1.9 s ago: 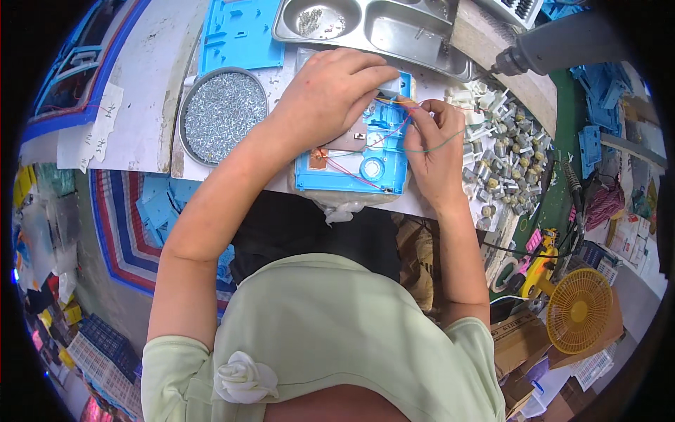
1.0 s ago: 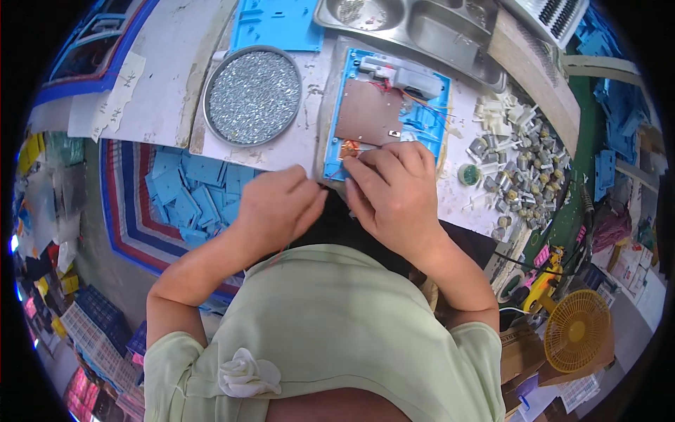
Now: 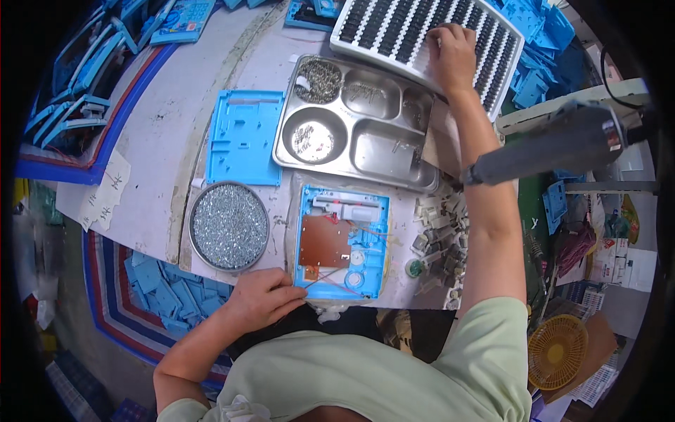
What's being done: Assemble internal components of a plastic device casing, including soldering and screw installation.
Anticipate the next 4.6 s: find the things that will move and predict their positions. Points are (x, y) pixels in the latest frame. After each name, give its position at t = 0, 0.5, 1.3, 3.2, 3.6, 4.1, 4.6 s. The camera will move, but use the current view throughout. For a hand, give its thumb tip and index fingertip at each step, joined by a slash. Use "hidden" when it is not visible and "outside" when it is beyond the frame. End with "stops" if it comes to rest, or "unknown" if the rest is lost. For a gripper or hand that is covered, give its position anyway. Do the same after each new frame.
small round black speaker: hidden (376, 259) (357, 277) stops
white plastic bracket: hidden hidden hidden (403, 281) (378, 263) (364, 258) (372, 257)
red and green wire pair: (316, 280) (307, 281) (301, 283) (288, 305) stops
left hand: (298, 304)/(301, 295) (294, 299)/(300, 290) (294, 300)/(299, 289) (368, 246)/(362, 239) (347, 242)/(346, 236) (355, 246)/(351, 239) (346, 264)/(354, 254)
right hand: (431, 35)/(432, 32) (399, 252)/(398, 242) (435, 219)/(438, 211) (403, 289)/(410, 273) (385, 268)/(387, 254) (369, 264)/(373, 252) (399, 258)/(401, 245)

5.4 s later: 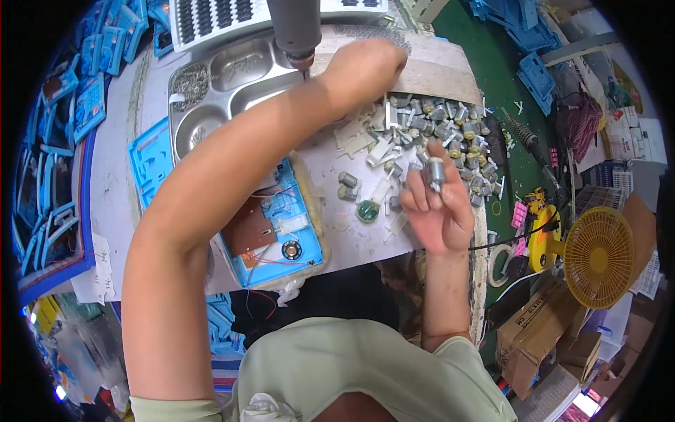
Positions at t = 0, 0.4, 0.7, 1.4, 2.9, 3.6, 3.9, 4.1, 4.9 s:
small grey motor: (436, 172) (444, 201) (405, 195) (373, 202) (306, 272) (350, 188) (288, 195) (288, 194) hidden
thin multicolored wire bunch: (269, 194) (269, 194) (269, 194) (269, 194) (269, 194) (246, 211) (237, 218) (239, 218) (243, 218)
left hand: (394, 70)/(393, 65) (398, 50)/(396, 47) (411, 28)/(408, 26) (303, 269)/(304, 257) (287, 271)/(279, 265) (272, 218)/(272, 209) (241, 242)/(238, 235) (249, 248)/(247, 235) (256, 256)/(254, 242)
right hand: (445, 194)/(427, 137) (456, 222)/(436, 173) (405, 216)/(403, 176) (379, 219)/(364, 190) (307, 281)/(298, 266) (352, 202)/(351, 179) (299, 203)/(291, 187) (298, 202)/(288, 187) (271, 206)/(257, 202)

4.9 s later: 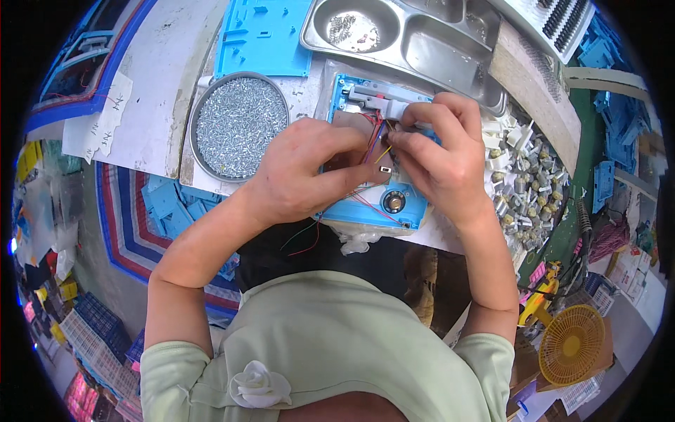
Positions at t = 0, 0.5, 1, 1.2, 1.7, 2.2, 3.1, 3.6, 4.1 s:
black soldering iron: (586, 222) (586, 222) (586, 222) (586, 222) (586, 222) (586, 222) (528, 258) (495, 226) (494, 226)
thin multicolored wire bunch: (378, 140) (379, 131) (404, 133) (408, 128) (417, 136) (427, 145) (422, 143) stops
left hand: (348, 185)/(371, 173) (348, 169)/(367, 148) (389, 138)/(402, 125) (385, 140)/(395, 131) (403, 163)/(432, 135) (410, 144)/(419, 139) stops
right hand: (404, 147)/(402, 135) (401, 145)/(399, 132) (412, 141)/(419, 133) (419, 143)/(426, 135) (427, 149)/(434, 141) (544, 215)/(553, 213) (533, 283)/(534, 259) (454, 234)/(470, 213) (455, 232)/(472, 212)

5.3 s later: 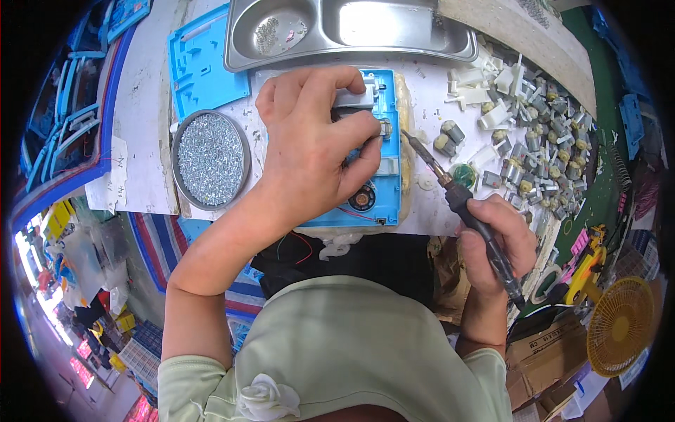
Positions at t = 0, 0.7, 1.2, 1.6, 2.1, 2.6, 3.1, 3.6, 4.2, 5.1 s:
black soldering iron: (472, 216) (456, 215) (466, 218) (474, 210) (446, 214) (417, 198) (347, 171) (315, 141) (340, 199) (323, 198)
thin multicolored wire bunch: hidden hidden hidden (312, 122) (313, 124) (328, 126) (344, 129) (341, 114) stops
left hand: (364, 142)/(365, 134) (365, 144)/(368, 134) (366, 143)/(368, 133) (279, 155)/(282, 133) (264, 149)/(278, 133) (317, 165)/(332, 152) (322, 140)/(332, 127) (324, 130)/(322, 125) (336, 119)/(324, 119) (336, 117)/(324, 119)
right hand: (457, 230)/(472, 200) (445, 227)/(458, 199) (451, 229)/(467, 199) (471, 222)/(487, 190) (475, 212)/(493, 175) (458, 198)/(477, 159) (384, 173)/(400, 119) (363, 119)/(366, 74) (421, 200)/(440, 173) (413, 194)/(405, 181)

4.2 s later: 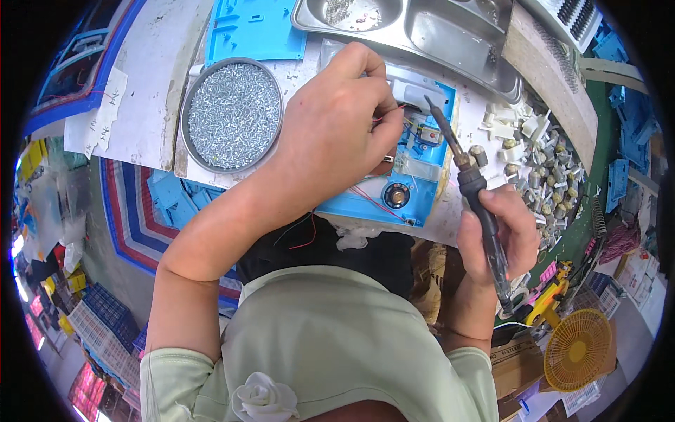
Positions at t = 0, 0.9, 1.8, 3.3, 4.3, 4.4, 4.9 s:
black soldering iron: (479, 203) (456, 199) (471, 195) (491, 205) (457, 147) (453, 151) (483, 247)
left hand: (392, 114)/(381, 110) (394, 113)/(381, 110) (386, 112)/(377, 107) (386, 107)/(377, 102) (399, 151)/(397, 144) (402, 152)/(401, 146) (379, 177)/(394, 170)
right hand: (458, 210)/(486, 192) (444, 203)/(457, 192) (452, 200)/(469, 179) (473, 212)/(499, 195) (422, 152)/(454, 116) (424, 156)/(450, 124) (468, 252)/(482, 234)

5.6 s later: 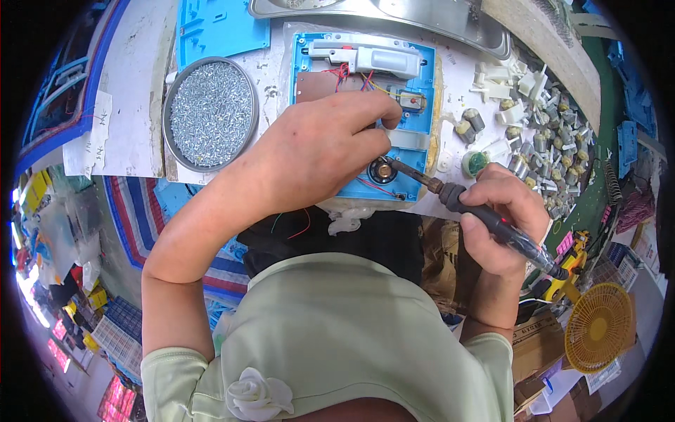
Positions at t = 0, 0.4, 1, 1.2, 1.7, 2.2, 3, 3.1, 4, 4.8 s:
black soldering iron: (480, 211) (493, 213) (487, 215) (481, 215) (488, 216) (494, 216) (555, 234) (571, 248) (619, 205) (619, 205)
left hand: (363, 157)/(376, 144) (364, 155)/(377, 145) (369, 157)/(372, 150) (364, 159)/(369, 149) (369, 160)/(373, 151) (358, 164)/(374, 148) (368, 111)/(385, 99) (369, 110)/(386, 97) (374, 94)/(398, 85) (379, 119)/(405, 100)
right hand: (461, 216)/(469, 194) (481, 221)/(491, 197) (472, 223)/(482, 199) (465, 221)/(475, 198) (471, 224)/(482, 196) (480, 224)/(492, 198) (553, 247)/(563, 228) (572, 259)/(580, 243) (596, 219)/(594, 202) (432, 106)/(443, 120)

